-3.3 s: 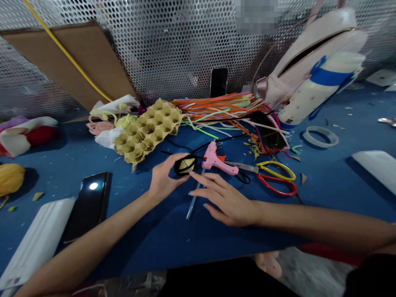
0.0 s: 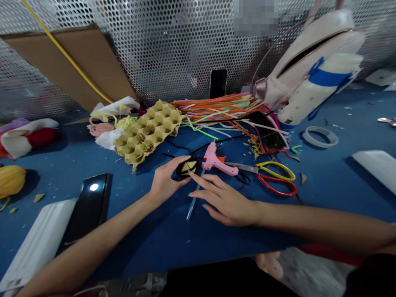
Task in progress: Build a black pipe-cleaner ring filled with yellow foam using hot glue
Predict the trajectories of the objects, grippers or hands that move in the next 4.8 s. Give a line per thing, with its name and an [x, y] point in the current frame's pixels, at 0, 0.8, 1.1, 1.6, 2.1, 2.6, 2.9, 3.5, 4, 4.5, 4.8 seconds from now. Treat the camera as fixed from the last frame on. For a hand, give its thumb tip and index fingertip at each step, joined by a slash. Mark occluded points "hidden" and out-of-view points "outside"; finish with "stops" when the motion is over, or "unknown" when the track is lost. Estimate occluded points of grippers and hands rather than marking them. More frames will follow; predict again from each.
right hand: [206, 204]/[191, 195] [205, 208]/[190, 198] [204, 210]/[190, 199] [203, 207]/[190, 196] [204, 206]/[192, 196] [206, 211]/[191, 202] [206, 215]/[193, 211] [205, 207]/[199, 207] [205, 211]/[198, 203] [205, 205]/[197, 201] [204, 197]/[196, 195]

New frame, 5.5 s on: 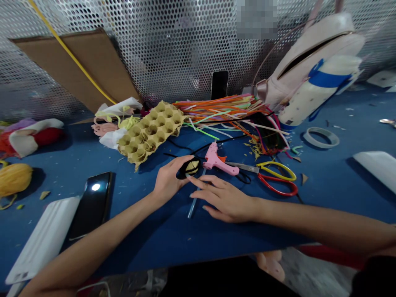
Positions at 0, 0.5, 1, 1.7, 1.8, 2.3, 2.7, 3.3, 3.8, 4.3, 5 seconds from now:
black pipe-cleaner ring with yellow filling: [190, 167] [191, 168] [191, 168] [190, 168] [190, 168] [191, 169] [201, 183] stops
left hand: [193, 173]/[193, 158] [193, 173]/[194, 159] [190, 172]/[195, 159] [190, 172]/[196, 161] [189, 172]/[194, 159] [190, 173]/[195, 161] [200, 187]/[206, 173] stops
right hand: [205, 206]/[192, 195] [205, 208]/[191, 196] [207, 207]/[194, 201] [208, 212]/[200, 210] [209, 209]/[200, 207] [207, 196]/[205, 189] [207, 192]/[210, 172] [211, 188]/[209, 171] stops

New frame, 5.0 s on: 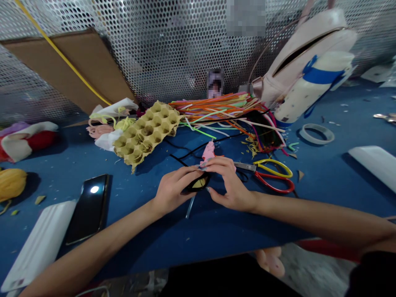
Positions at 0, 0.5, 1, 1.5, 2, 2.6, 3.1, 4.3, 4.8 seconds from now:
right hand: [209, 186]/[204, 170] [209, 185]/[205, 169] [209, 183]/[207, 166] [211, 181]/[208, 165] [210, 182]/[205, 165] [210, 181]/[207, 164] [211, 179]/[207, 163] stops

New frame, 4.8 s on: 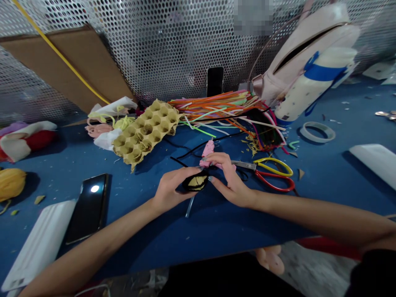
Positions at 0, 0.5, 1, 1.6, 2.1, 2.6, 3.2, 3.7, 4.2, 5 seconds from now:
left hand: [199, 187]/[202, 171] [199, 186]/[201, 170] [198, 182]/[197, 166] stops
right hand: [211, 177]/[205, 162] [218, 174]/[209, 165] [215, 179]/[206, 169] [214, 179]/[204, 170] [214, 179]/[204, 171] [215, 179]/[205, 170] [215, 179]/[206, 170] [217, 179]/[212, 163] [215, 181]/[209, 166] [208, 197]/[204, 200]

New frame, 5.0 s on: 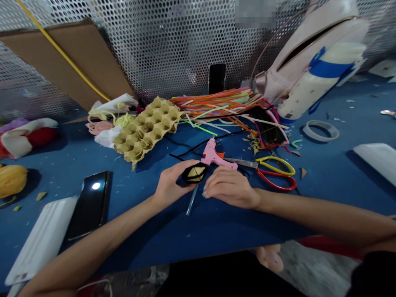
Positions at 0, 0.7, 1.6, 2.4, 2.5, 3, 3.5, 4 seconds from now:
black pipe-cleaner ring with yellow filling: [194, 173] [190, 168] [186, 163] [195, 172] [195, 172] [193, 169] [186, 163] [184, 163]
left hand: [196, 179]/[198, 163] [195, 175]/[191, 156] [194, 172]/[188, 152] [202, 181]/[198, 162] [202, 181]/[197, 162] [200, 177]/[195, 160] [193, 171]/[189, 154] [193, 176]/[186, 151]
right hand: [209, 195]/[205, 198] [208, 196]/[204, 196] [211, 178]/[207, 176] [210, 171]/[211, 169] [211, 171]/[211, 169] [212, 174]/[213, 173] [212, 173]/[210, 161] [210, 172]/[204, 160]

